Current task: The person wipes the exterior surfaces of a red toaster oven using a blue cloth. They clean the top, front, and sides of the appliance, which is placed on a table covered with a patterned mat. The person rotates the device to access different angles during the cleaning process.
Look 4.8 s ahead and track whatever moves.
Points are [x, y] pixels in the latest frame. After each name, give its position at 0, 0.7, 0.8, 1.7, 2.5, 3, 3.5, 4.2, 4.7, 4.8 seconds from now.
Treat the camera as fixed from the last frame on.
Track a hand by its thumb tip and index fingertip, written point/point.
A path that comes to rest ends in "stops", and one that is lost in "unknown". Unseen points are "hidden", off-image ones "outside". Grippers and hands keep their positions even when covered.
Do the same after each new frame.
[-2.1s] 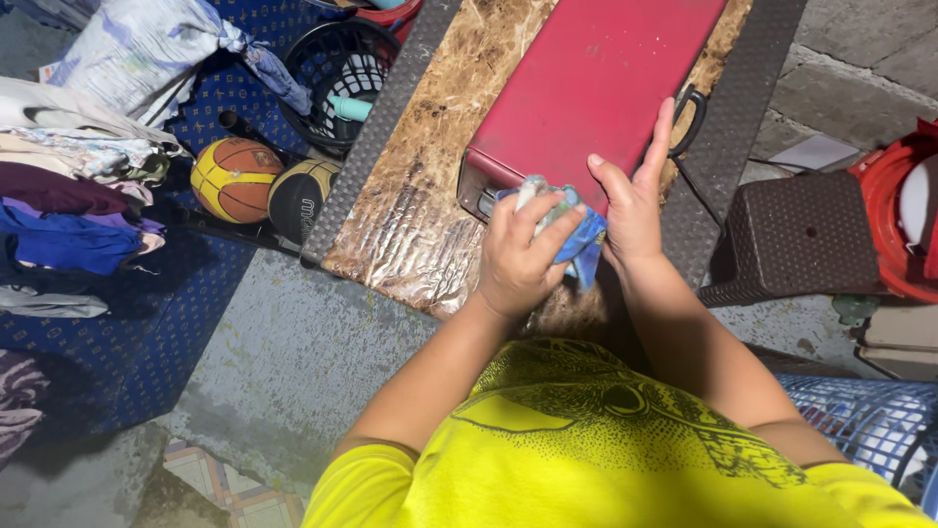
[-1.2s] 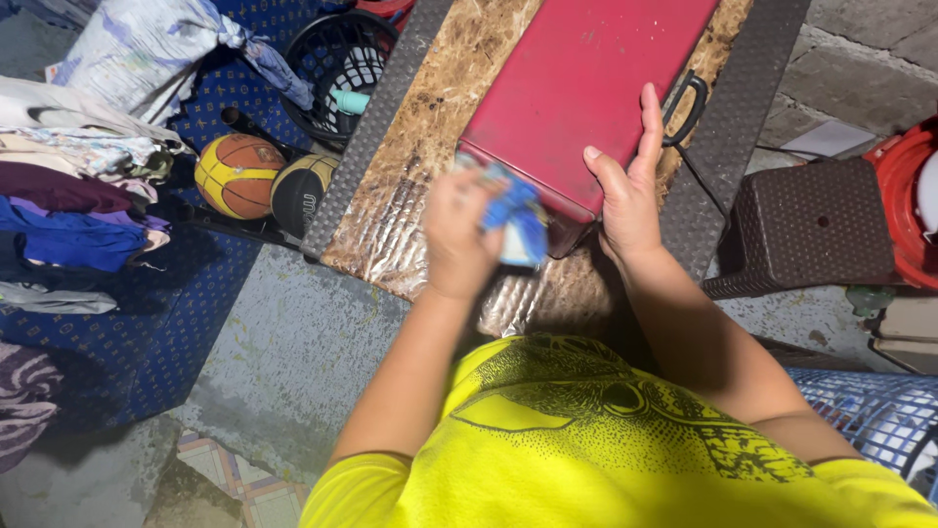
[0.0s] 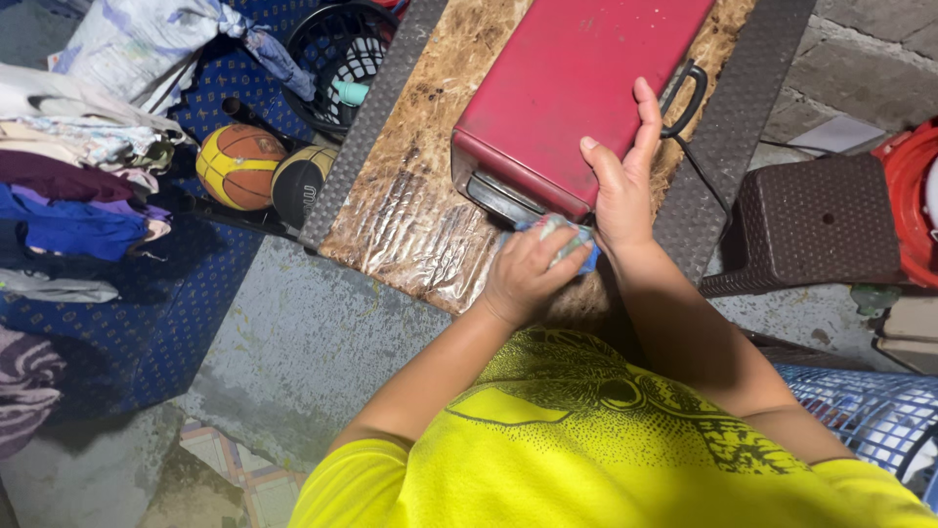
red toaster oven: [579, 97] [582, 98] [584, 93] [587, 93] [569, 94] [567, 92] [563, 93] [579, 87] [593, 110] [598, 117]
blue patterned cloth: [566, 242] [458, 192] [452, 172] [456, 178] [574, 258] [526, 258] [565, 242] [492, 221] [567, 287] [613, 299]
left hand: [569, 262]/[585, 247] [456, 168]/[442, 152] [455, 166]/[444, 146] [457, 165]/[447, 147] [555, 243]/[531, 231] [510, 247]/[507, 240] [566, 240]/[551, 222] [475, 187]/[462, 181] [572, 282]/[562, 265] [603, 311]/[600, 287]
right hand: [588, 149]/[639, 83] [588, 148]/[632, 86] [590, 147]/[633, 87] [593, 145]/[633, 87] [586, 136]/[627, 79] [585, 138]/[627, 75] [581, 141]/[614, 81] [592, 149]/[626, 88] [676, 162]/[679, 87] [699, 162]/[695, 73]

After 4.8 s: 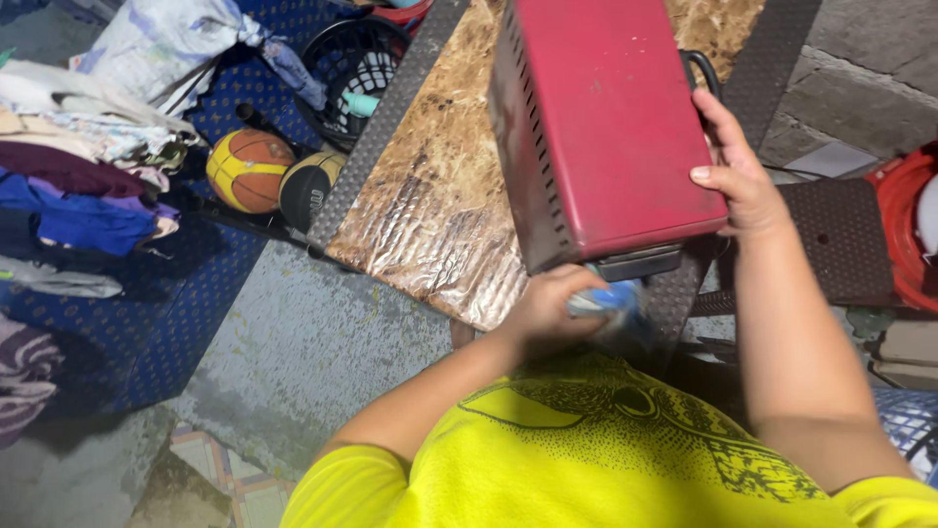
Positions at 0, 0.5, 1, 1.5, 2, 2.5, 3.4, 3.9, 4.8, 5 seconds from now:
red toaster oven: [604, 132] [609, 133] [603, 123] [603, 117] [598, 127] [590, 99] [584, 95] [581, 94] [586, 92] [591, 93]
blue patterned cloth: [616, 308] [529, 223] [540, 152] [491, 108] [556, 259] [502, 193] [504, 96] [461, 111] [525, 244] [525, 244]
left hand: [606, 319]/[603, 296] [517, 222]/[513, 199] [590, 219]/[585, 165] [522, 125]/[498, 96] [554, 281]/[543, 240] [498, 204]/[485, 193] [572, 132]/[526, 88] [495, 139]/[468, 119] [455, 193]/[445, 151] [460, 161]/[436, 101]
right hand: [700, 178]/[697, 94] [684, 143]/[705, 69] [665, 141]/[701, 86] [662, 128]/[700, 71] [672, 124]/[677, 63] [673, 28]/outside [666, 37]/[673, 20] [666, 37]/[673, 20] [677, 34]/[678, 13] [682, 33]/[685, 12]

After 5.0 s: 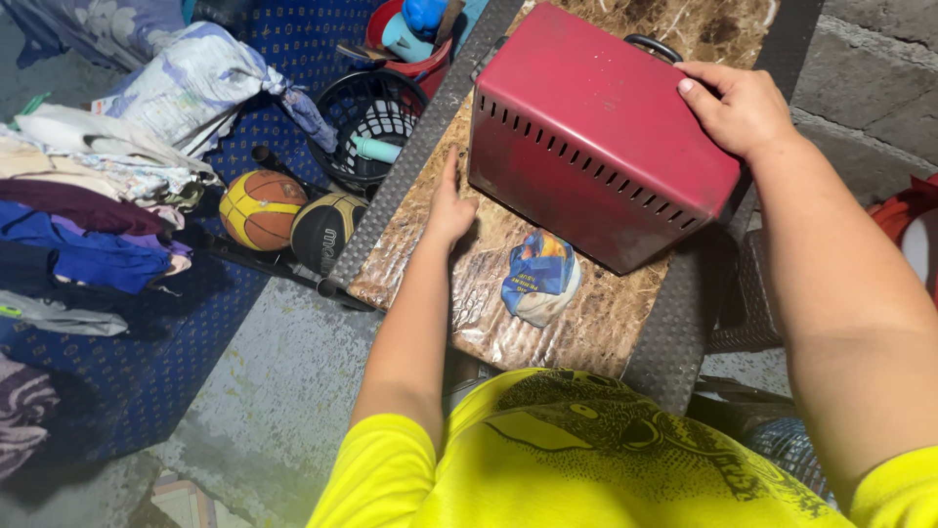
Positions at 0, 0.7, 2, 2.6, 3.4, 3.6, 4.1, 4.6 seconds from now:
red toaster oven: [598, 138] [608, 155] [618, 185] [620, 185] [606, 176] [607, 177] [609, 177] [600, 180]
blue patterned cloth: [541, 277] [541, 277] [541, 277] [537, 292] [749, 178] [710, 225] [698, 246] [722, 202]
left hand: [472, 200]/[450, 144] [486, 162]/[485, 154] [517, 96]/[523, 73] [509, 86]/[524, 67] [505, 82]/[515, 60] [504, 81]/[515, 60] [502, 82]/[512, 61] [498, 78]/[504, 54]
right hand: [682, 86]/[683, 68] [769, 144]/[788, 124] [769, 135]/[746, 155] [541, 336]/[535, 310] [720, 206]/[762, 164] [688, 246]/[716, 210] [671, 266]/[704, 230] [684, 217]/[726, 185]

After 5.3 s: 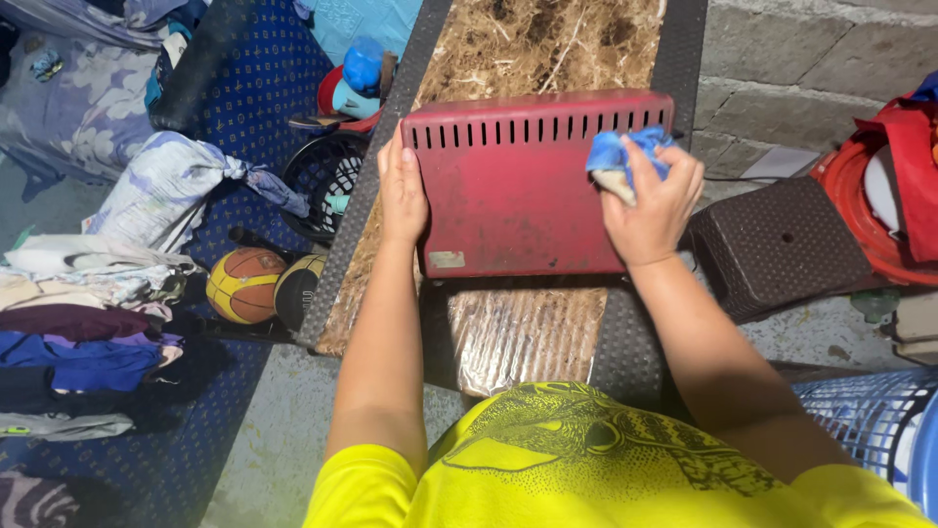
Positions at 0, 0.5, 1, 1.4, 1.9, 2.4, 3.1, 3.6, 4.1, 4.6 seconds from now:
blue patterned cloth: [624, 161] [509, 248] [460, 223] [461, 221] [453, 220] [535, 274] [469, 260] [568, 275] [479, 258] [417, 123]
left hand: [407, 151]/[403, 121] [404, 153]/[403, 125] [401, 161]/[405, 129] [402, 168]/[405, 141] [399, 168]/[404, 142] [403, 165]/[405, 140] [403, 168]/[408, 145] [411, 170]/[406, 144] stops
right hand: [610, 178]/[625, 146] [505, 270]/[485, 247] [461, 247]/[437, 220] [470, 242]/[450, 218] [459, 249]/[433, 220] [539, 297]/[523, 270] [465, 285]/[445, 255] [567, 297]/[556, 266] [479, 282]/[457, 258] [412, 143]/[401, 120]

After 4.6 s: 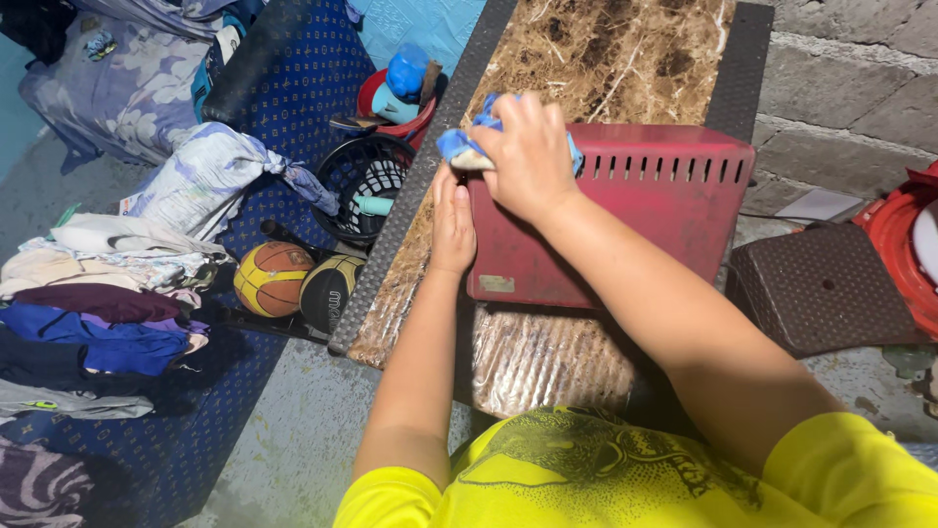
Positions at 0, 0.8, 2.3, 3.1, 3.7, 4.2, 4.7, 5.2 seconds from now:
blue patterned cloth: [484, 139] [513, 240] [482, 232] [482, 304] [464, 244] [478, 217] [473, 286] [465, 289]
left hand: [461, 188]/[460, 161] [463, 189]/[469, 165] [468, 194]/[471, 173] [469, 287]/[472, 268] [445, 201]/[441, 183] [473, 188]/[475, 167] [471, 266]/[473, 249] [458, 277]/[458, 261]
right hand: [477, 159]/[469, 135] [520, 254]/[527, 222] [514, 210]/[535, 166] [514, 210]/[535, 165] [515, 211]/[537, 166] [517, 208]/[538, 164] [515, 204]/[536, 160] [530, 181]/[535, 163]

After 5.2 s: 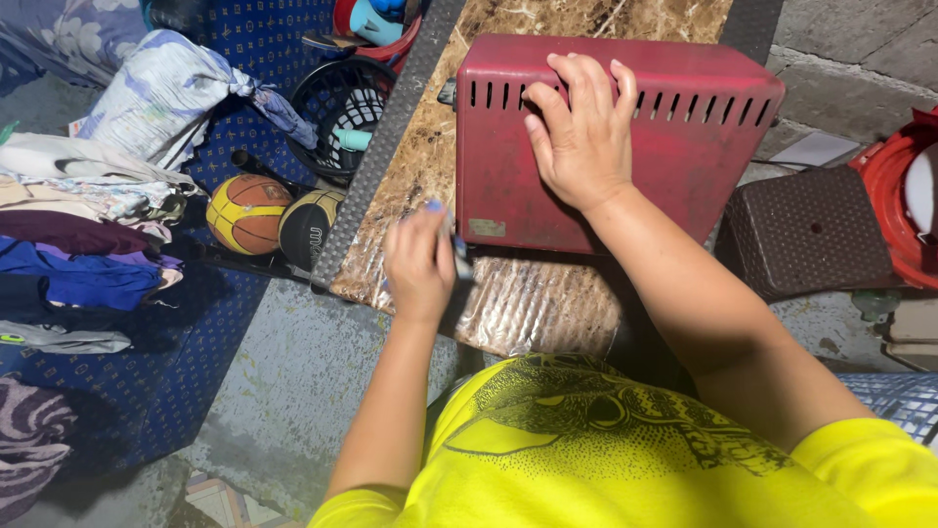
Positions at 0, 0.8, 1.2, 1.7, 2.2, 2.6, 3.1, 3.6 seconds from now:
red toaster oven: [610, 147] [612, 149] [611, 150] [611, 154] [611, 163] [609, 170] stops
blue patterned cloth: [451, 243] [454, 231] [467, 259] [519, 264] [456, 255] [525, 265] [506, 263] [492, 260]
left hand: [444, 230]/[444, 212] [503, 220]/[507, 200] [507, 260]/[519, 243] [589, 270]/[601, 252] [476, 254]/[483, 235] [548, 271]/[564, 259] [520, 272]/[539, 252] [508, 267]/[523, 254]
right hand: [529, 120]/[536, 99] [532, 119]/[542, 72] [532, 119]/[542, 72] [532, 111]/[543, 61] [531, 117]/[541, 67] [526, 121]/[536, 69] stops

